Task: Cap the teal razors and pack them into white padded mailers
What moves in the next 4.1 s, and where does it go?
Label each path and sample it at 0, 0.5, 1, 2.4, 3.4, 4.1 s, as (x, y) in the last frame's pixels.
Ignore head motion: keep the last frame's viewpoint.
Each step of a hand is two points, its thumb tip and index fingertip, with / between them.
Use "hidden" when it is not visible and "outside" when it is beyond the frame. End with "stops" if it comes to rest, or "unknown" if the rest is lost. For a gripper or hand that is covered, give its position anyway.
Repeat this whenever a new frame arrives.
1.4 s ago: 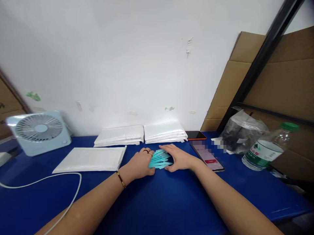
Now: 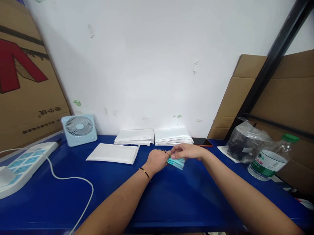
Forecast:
bunch of teal razors: (173, 161) (175, 167) (174, 167) (169, 153) (166, 159) (169, 163)
white padded mailer: (114, 153) (114, 153) (114, 153) (137, 154) (142, 159) (145, 163)
left hand: (169, 159)/(169, 158) (171, 159)/(171, 161) (168, 159)/(166, 160) (150, 163)/(153, 149) (157, 170)/(162, 154) (151, 155)/(143, 143)
right hand: (171, 158)/(171, 157) (173, 178)/(174, 176) (169, 179)/(168, 177) (174, 160)/(175, 156) (170, 160)/(165, 153) (185, 148)/(177, 147)

